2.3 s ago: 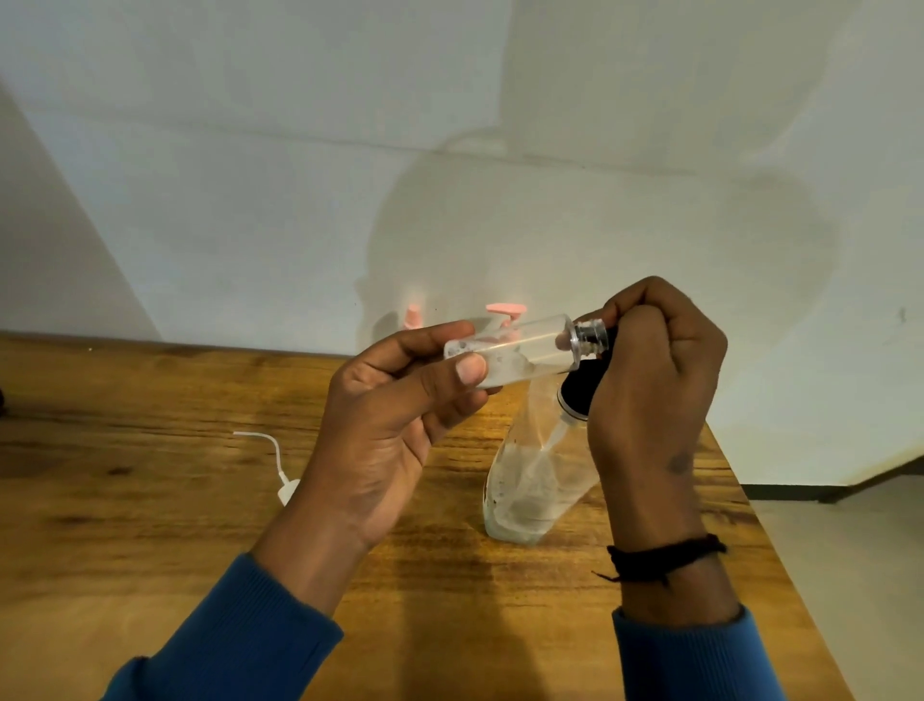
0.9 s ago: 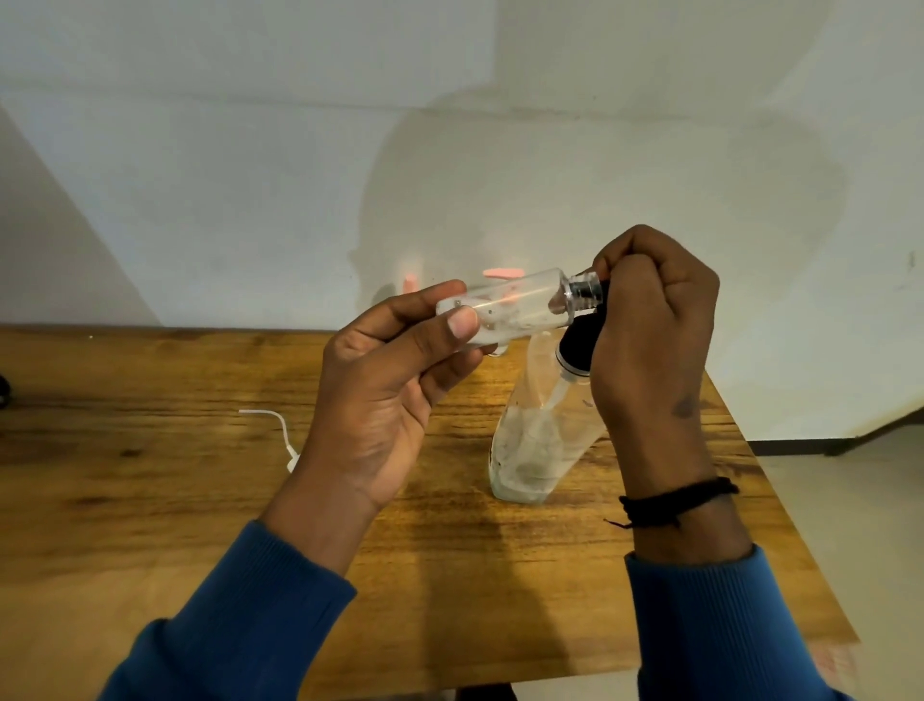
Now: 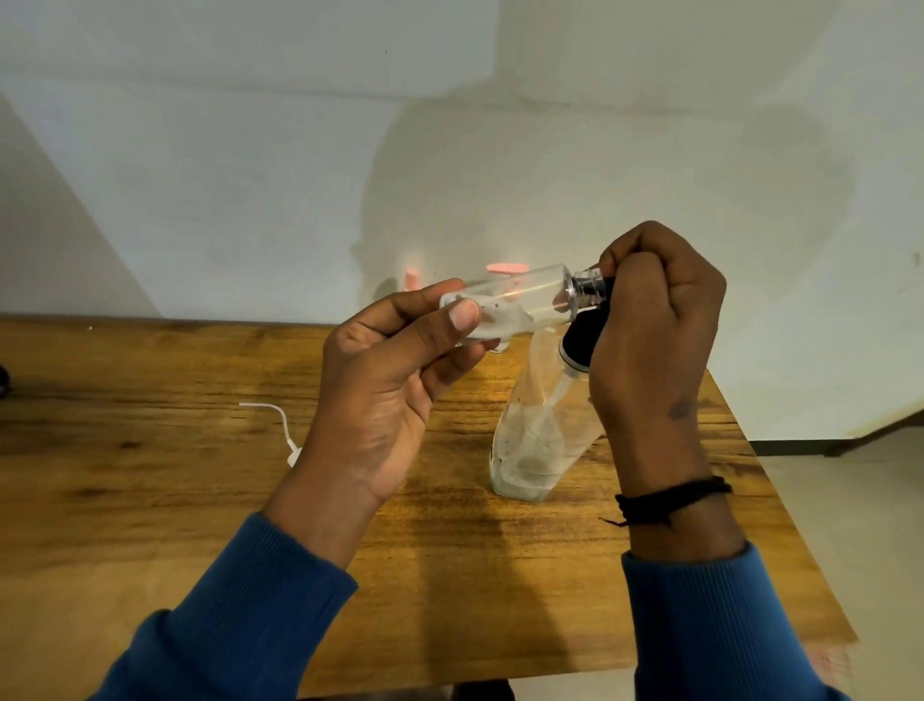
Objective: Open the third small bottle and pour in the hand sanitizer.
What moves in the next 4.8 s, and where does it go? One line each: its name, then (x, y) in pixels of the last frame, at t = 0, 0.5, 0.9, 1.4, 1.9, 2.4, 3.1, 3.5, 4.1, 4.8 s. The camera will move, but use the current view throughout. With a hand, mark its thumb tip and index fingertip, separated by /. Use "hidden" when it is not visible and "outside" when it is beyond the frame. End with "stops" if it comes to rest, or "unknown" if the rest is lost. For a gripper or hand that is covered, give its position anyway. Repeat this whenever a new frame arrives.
left hand: (467, 315)/(468, 286) (474, 309)/(464, 286) (482, 305)/(465, 288) (488, 315)/(464, 290) (468, 311)/(460, 285) (469, 309)/(458, 289) (468, 306)/(464, 285) (463, 313)/(464, 292) stops

